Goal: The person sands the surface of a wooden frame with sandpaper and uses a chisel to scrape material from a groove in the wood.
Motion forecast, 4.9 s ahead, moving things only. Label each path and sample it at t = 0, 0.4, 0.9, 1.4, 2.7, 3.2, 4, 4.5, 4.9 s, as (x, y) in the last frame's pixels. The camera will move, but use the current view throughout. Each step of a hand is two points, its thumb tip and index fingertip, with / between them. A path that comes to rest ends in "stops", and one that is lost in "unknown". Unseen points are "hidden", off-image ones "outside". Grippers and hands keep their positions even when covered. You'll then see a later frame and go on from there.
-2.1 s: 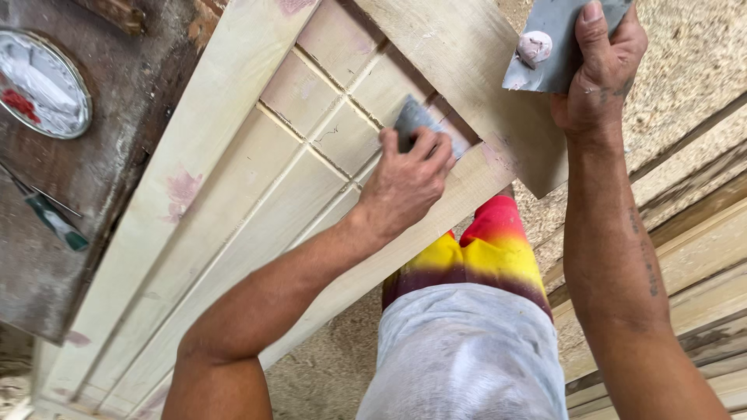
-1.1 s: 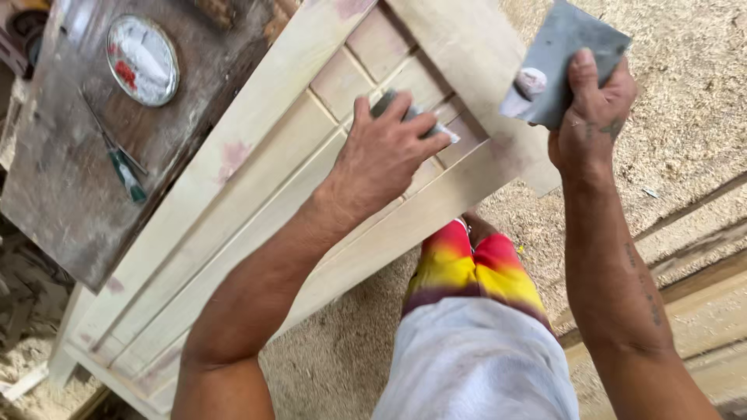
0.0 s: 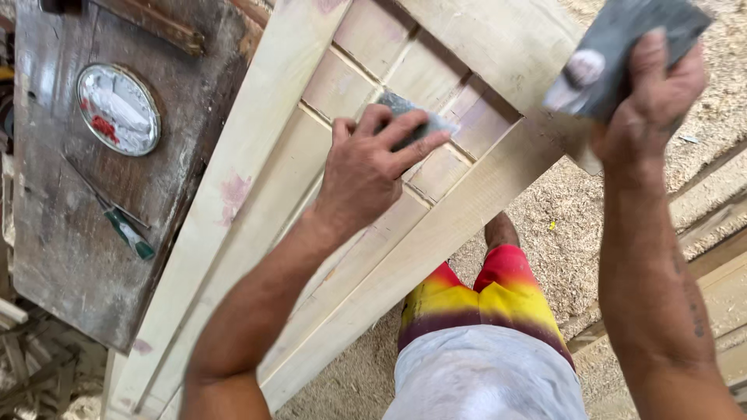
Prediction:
small gray metal putty scraper: (413, 121) (382, 172) (385, 146) (411, 132) (393, 153) (408, 166) (429, 150) (408, 170) (406, 165)
large gray metal putty plate: (624, 56) (508, 120) (565, 98) (566, 113) (580, 124) (517, 140) (568, 118) (569, 122) (562, 108)
left hand: (396, 156)/(440, 141) (376, 207)/(415, 175) (394, 183)/(421, 163) (416, 168)/(440, 152) (398, 183)/(427, 160) (411, 198)/(444, 182) (449, 187)/(461, 162) (418, 213)/(421, 193) (414, 205)/(425, 193)
right hand: (653, 39)/(634, 40) (524, 95)/(518, 86) (587, 91)/(584, 78) (586, 102)/(583, 91) (599, 123)/(577, 115) (533, 131)/(526, 126) (591, 119)/(583, 105) (589, 120)/(586, 103) (585, 103)/(582, 90)

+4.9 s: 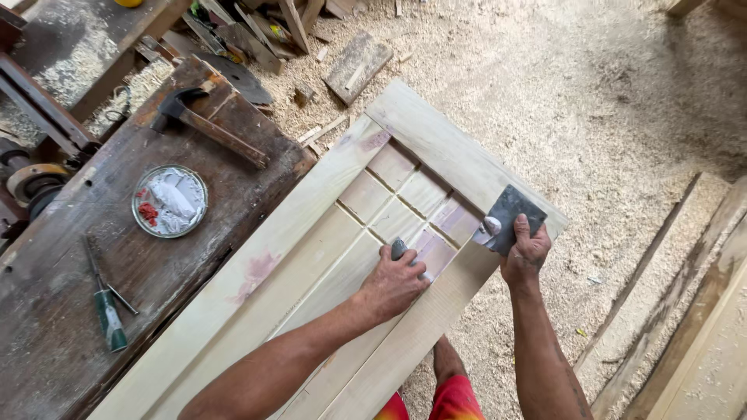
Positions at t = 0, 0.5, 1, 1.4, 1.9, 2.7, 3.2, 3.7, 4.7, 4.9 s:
small gray metal putty scraper: (406, 257) (423, 283) (340, 334) (398, 297) (357, 334) (226, 366) (356, 306) (333, 298) (394, 283) (394, 280)
large gray metal putty plate: (510, 220) (466, 256) (452, 292) (445, 265) (411, 281) (307, 324) (429, 286) (403, 291) (477, 271) (475, 271)
left hand: (413, 289)/(421, 281) (424, 316)/(444, 299) (338, 364)/(369, 339) (396, 338)/(405, 329) (357, 368)/(382, 349) (220, 405)/(252, 387) (336, 338)/(369, 318) (324, 323)/(355, 312) (402, 308)/(417, 285) (403, 308)/(416, 283)
right hand: (524, 216)/(520, 210) (481, 252)/(472, 234) (468, 284)/(457, 274) (435, 275)/(419, 259) (419, 261)/(402, 271) (321, 307)/(320, 299) (443, 278)/(437, 270) (412, 277)/(412, 270) (499, 272)/(504, 260) (498, 269)/(503, 262)

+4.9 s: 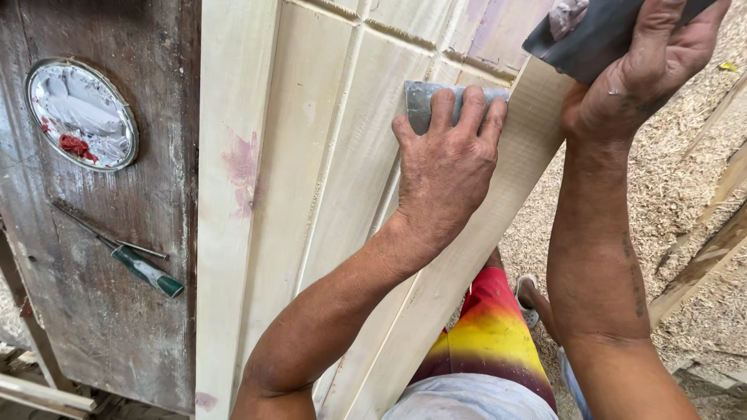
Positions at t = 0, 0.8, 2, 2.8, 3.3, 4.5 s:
small gray metal putty scraper: (451, 107) (404, 196) (380, 221) (385, 247) (361, 254) (362, 293)
large gray metal putty plate: (602, 26) (555, 102) (488, 151) (544, 141) (604, 139) (513, 176)
left hand: (477, 145)/(490, 98) (436, 242)/(429, 229) (392, 263)/(424, 240) (407, 289)/(403, 262) (380, 287)/(395, 262) (362, 315)/(391, 290)
right hand: outside (595, 72)/(570, 87) (519, 118)/(511, 122) (558, 125)/(539, 121) (633, 136)/(603, 130) (541, 168)/(531, 151)

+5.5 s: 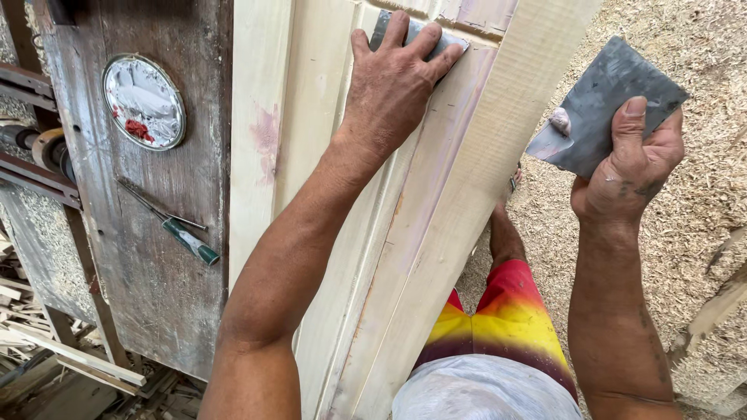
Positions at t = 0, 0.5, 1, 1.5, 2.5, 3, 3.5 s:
small gray metal putty scraper: (416, 37) (393, 154) (456, 69) (366, 251) (372, 323) (392, 375) (376, 393)
large gray metal putty plate: (605, 110) (594, 108) (577, 129) (568, 152) (489, 263) (429, 351) (436, 345)
left hand: (420, 70)/(455, 46) (416, 176)/(420, 139) (435, 64)/(447, 64) (387, 266)/(384, 237) (367, 337)/(386, 317) (391, 404)/(404, 382) (378, 416)/(392, 408)
right hand: (638, 100)/(631, 92) (620, 105)/(614, 93) (603, 127)/(600, 109) (601, 151)/(578, 133) (507, 260)/(501, 249) (441, 341)/(434, 326) (440, 337)/(435, 322)

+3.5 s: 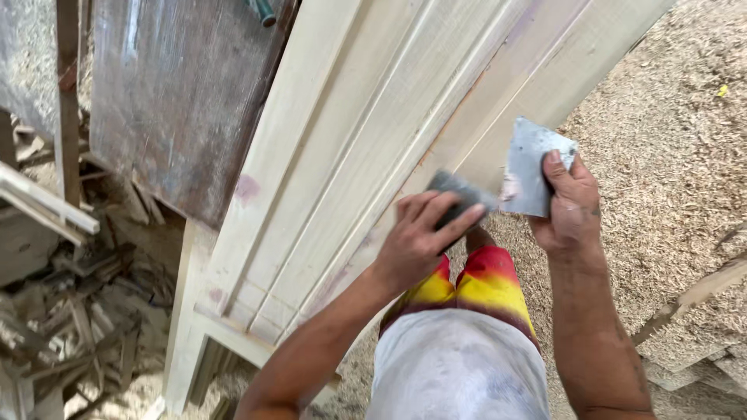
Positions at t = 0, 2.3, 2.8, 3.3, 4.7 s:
small gray metal putty scraper: (460, 201) hidden (430, 143) (372, 189) (378, 197)
large gray metal putty plate: (536, 168) (601, 152) (478, 157) (452, 145) (586, 244)
left hand: (450, 234)/(484, 213) (510, 32)/(507, 36) (409, 165)/(442, 147) (379, 221)/(390, 196) (383, 220)/(402, 208)
right hand: (552, 151)/(541, 141) (625, 149)/(617, 147) (492, 140)/(490, 131) (458, 127)/(451, 114) (611, 254)/(605, 237)

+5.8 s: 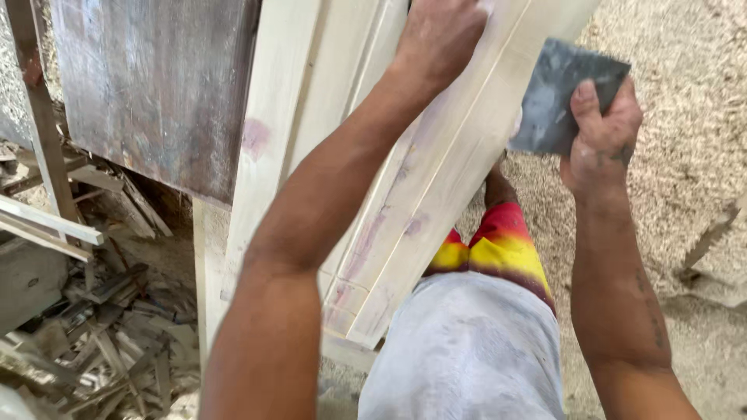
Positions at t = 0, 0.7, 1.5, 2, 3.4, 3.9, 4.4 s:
small gray metal putty scraper: (476, 7) (409, 144) (423, 192) (414, 54) hidden (366, 201) (390, 241)
large gray metal putty plate: (565, 99) (568, 95) (497, 165) (576, 163) (559, 117) (543, 146) (439, 216)
left hand: (471, 20)/(473, 22) (397, 154)/(417, 144) (406, 229)/(441, 206) (401, 72)/(420, 54) unknown
right hand: (584, 82)/(582, 76) (593, 84)/(611, 62) (518, 164)/(506, 153) (597, 152)/(597, 143) (581, 104)/(577, 96) (556, 140)/(555, 133) (438, 198)/(436, 184)

